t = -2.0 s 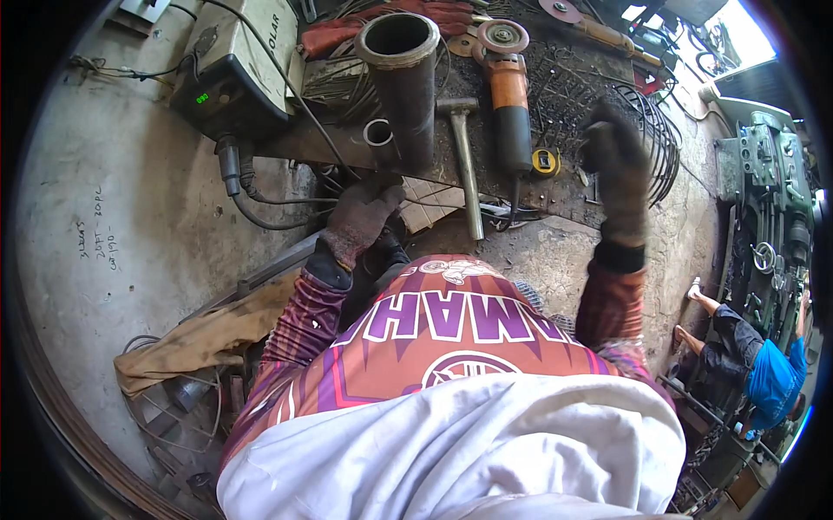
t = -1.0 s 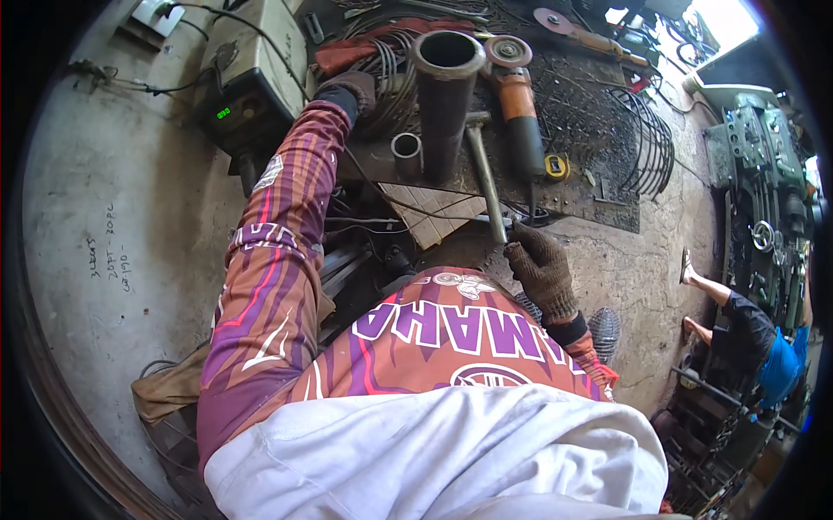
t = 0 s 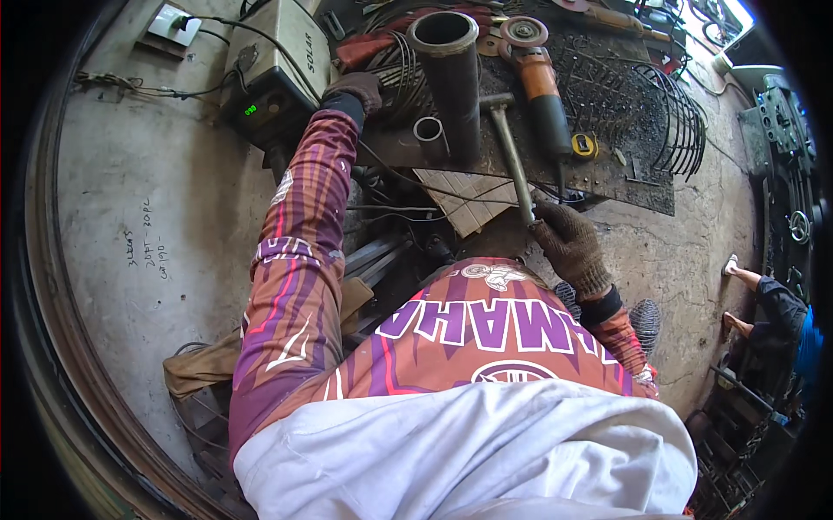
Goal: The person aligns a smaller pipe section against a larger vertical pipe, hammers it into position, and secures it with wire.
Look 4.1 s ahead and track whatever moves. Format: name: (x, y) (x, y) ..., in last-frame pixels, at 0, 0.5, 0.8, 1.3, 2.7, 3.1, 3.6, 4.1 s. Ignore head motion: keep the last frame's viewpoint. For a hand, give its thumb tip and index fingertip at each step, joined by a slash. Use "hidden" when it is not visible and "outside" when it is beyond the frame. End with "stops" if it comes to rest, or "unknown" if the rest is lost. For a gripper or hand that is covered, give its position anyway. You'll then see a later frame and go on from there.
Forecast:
thin bent metal rod: hidden hidden hidden (405, 177) (445, 190) (443, 181) (452, 182) (452, 170)
left hand: (373, 93)/(371, 86) (375, 96)/(372, 87) (360, 74)/(358, 68) (364, 202)/(375, 191) (447, 202)/(456, 194) (449, 190)/(452, 175) (452, 195)/(460, 178) (457, 191)/(462, 170)
right hand: (535, 226)/(536, 207) (534, 229)/(536, 211) (538, 225)/(540, 208) (535, 229)/(534, 210) (492, 217)/(491, 200) (460, 212)/(460, 194) (487, 214)/(489, 185) (446, 205)/(458, 224)

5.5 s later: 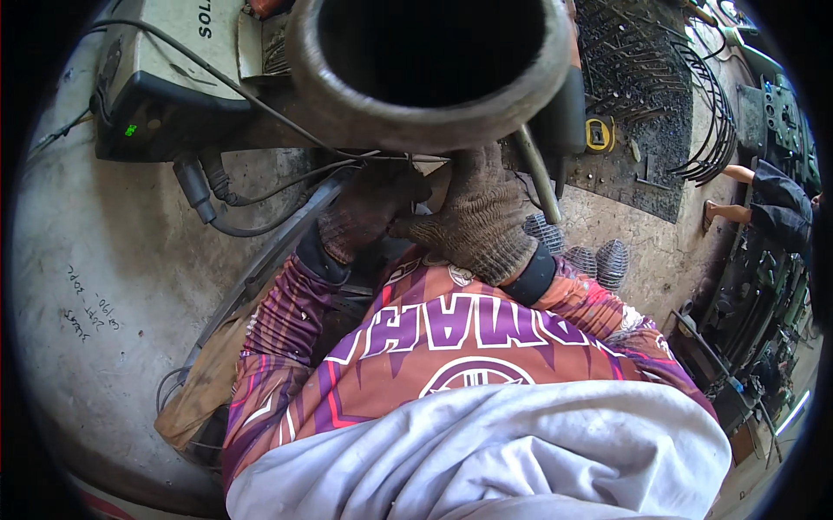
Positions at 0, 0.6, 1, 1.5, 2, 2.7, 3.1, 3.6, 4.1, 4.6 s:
thin bent metal rod: (411, 166) (429, 159) (435, 177) (431, 169) hidden hidden hidden hidden hidden (447, 138)
left hand: (419, 210)/(425, 193) (446, 200)/(447, 173) (422, 148)/(392, 103) (439, 153)/(392, 97) (452, 162)/(404, 102) (443, 176)/(430, 136) (439, 171)/(421, 135) (432, 167)/(419, 126) (411, 179)/(418, 155) (429, 164)/(408, 115)
right hand: (409, 221)/(458, 127) (444, 217)/(441, 115) (444, 210)/(445, 105) (439, 205)/(444, 109) (466, 176)/(483, 98) (521, 134)/(523, 92) (515, 89)/(494, 62) (525, 110)/(525, 67) (484, 62)/(469, 47) (504, 133)/(529, 93)

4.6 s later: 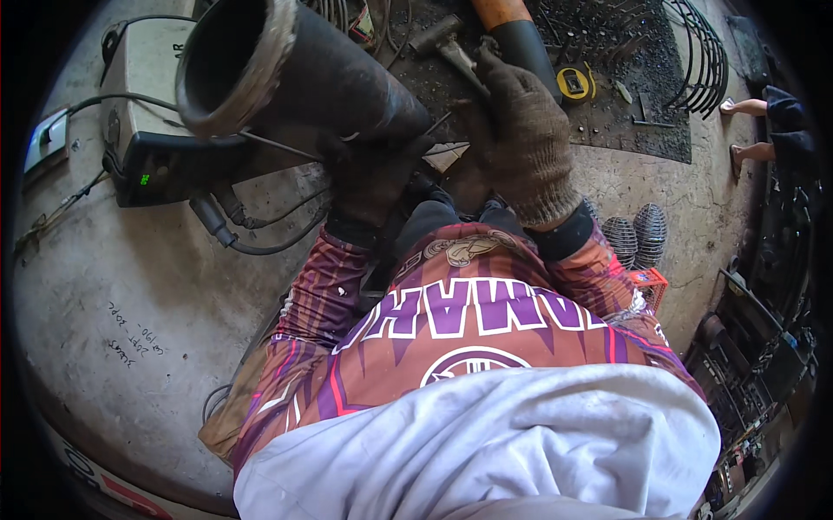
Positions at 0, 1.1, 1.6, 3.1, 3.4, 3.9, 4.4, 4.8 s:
left hand: (425, 154)/(391, 113) (411, 162)/(397, 127) (417, 186)/(417, 153) (412, 135)/(424, 126) (412, 136)/(418, 120) (414, 156)/(414, 135) (414, 149)/(403, 110) (427, 154)/(403, 109)
right hand: (470, 104)/(481, 58) (455, 41)/(428, 35) (417, 42)/(396, 41) (449, 100)/(445, 91) (448, 100)/(443, 91) (447, 50)/(440, 31) (428, 41)/(408, 28) (409, 53)/(401, 26)

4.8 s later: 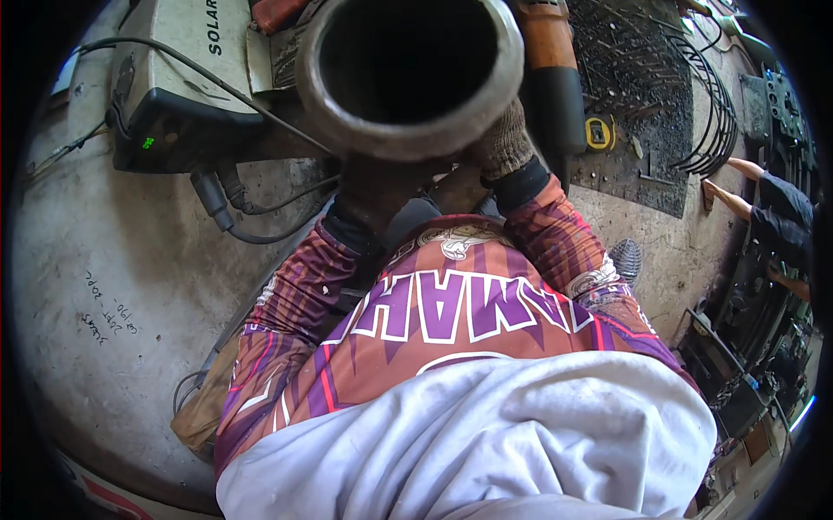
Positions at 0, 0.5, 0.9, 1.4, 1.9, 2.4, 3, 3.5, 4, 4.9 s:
thin bent metal rod: hidden (449, 150) (449, 157) (419, 196) (426, 158) (443, 154) (452, 150) (454, 150) (460, 150) hidden
left hand: (444, 169)/(430, 120) (448, 153)/(419, 108) (424, 165)/(433, 142) (441, 204)/(455, 205) (406, 185)/(420, 174) (416, 160)/(423, 148) (431, 147)/(423, 131) (436, 166)/(398, 135) (444, 152)/(374, 86) (450, 156)/(390, 94)
right hand: (462, 71)/(453, 39) (473, 119)/(476, 108) (470, 128)/(470, 121) (479, 172)/(468, 152) (468, 159)/(461, 165) (468, 153)/(461, 149) (475, 123)/(471, 107) (476, 118)/(468, 104) (514, 100)/(522, 72) (482, 45)/(486, 14)

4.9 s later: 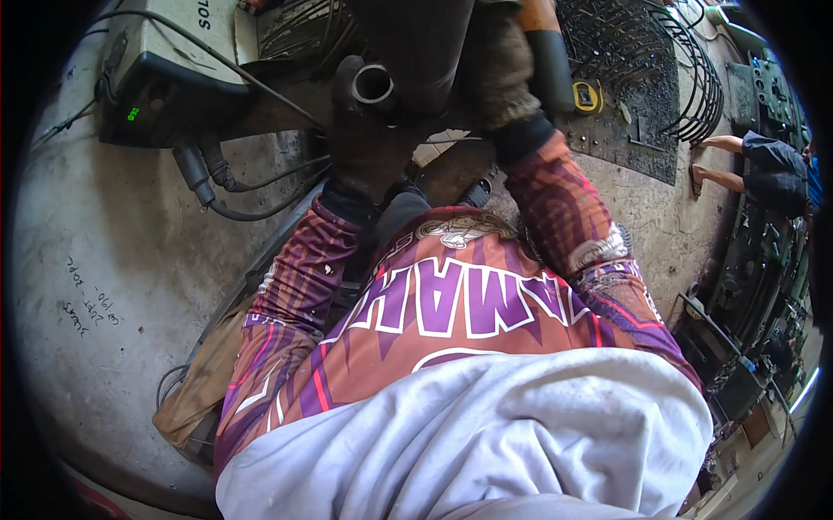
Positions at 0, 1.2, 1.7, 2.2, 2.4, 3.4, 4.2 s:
left hand: (436, 127)/(375, 64) (437, 120)/(382, 62) (415, 134)/(409, 110) (416, 121)/(422, 107) (414, 122)/(420, 105) (437, 115)/(399, 64) (429, 116)/(398, 71)
right hand: (464, 10)/outside (455, 78)/(446, 78) (457, 82)/(449, 77) (457, 77)/(449, 70) (460, 78)/(451, 70) (464, 75)/(462, 65) (457, 84)/(449, 81)

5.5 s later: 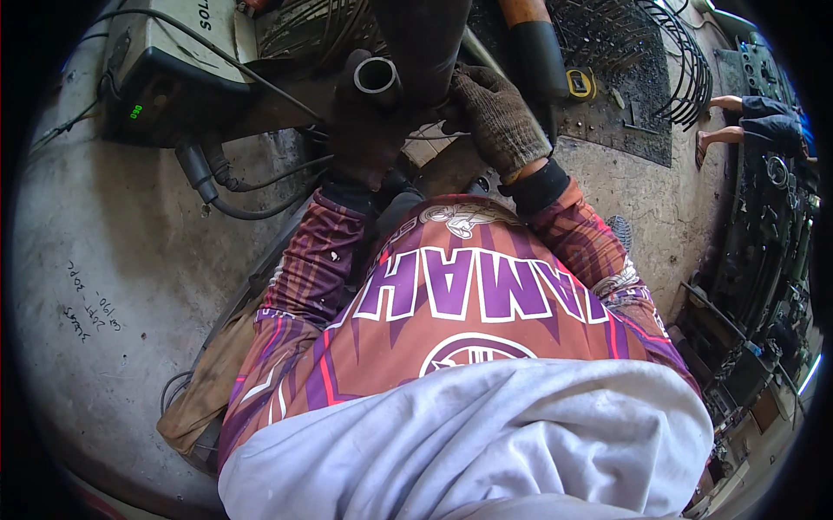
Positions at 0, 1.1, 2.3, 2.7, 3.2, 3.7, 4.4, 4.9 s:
steel hammer with metal handle: (483, 55) (497, 62) (515, 148) (518, 143) (489, 140) (492, 144) (524, 147) (514, 154)
right hand: (452, 76)/(445, 76) (495, 74)/(501, 57) (490, 147)/(477, 138) (481, 144)/(469, 135) (473, 137)/(458, 141) (465, 138)/(452, 145) (496, 139)/(478, 145) (494, 145)/(476, 156)

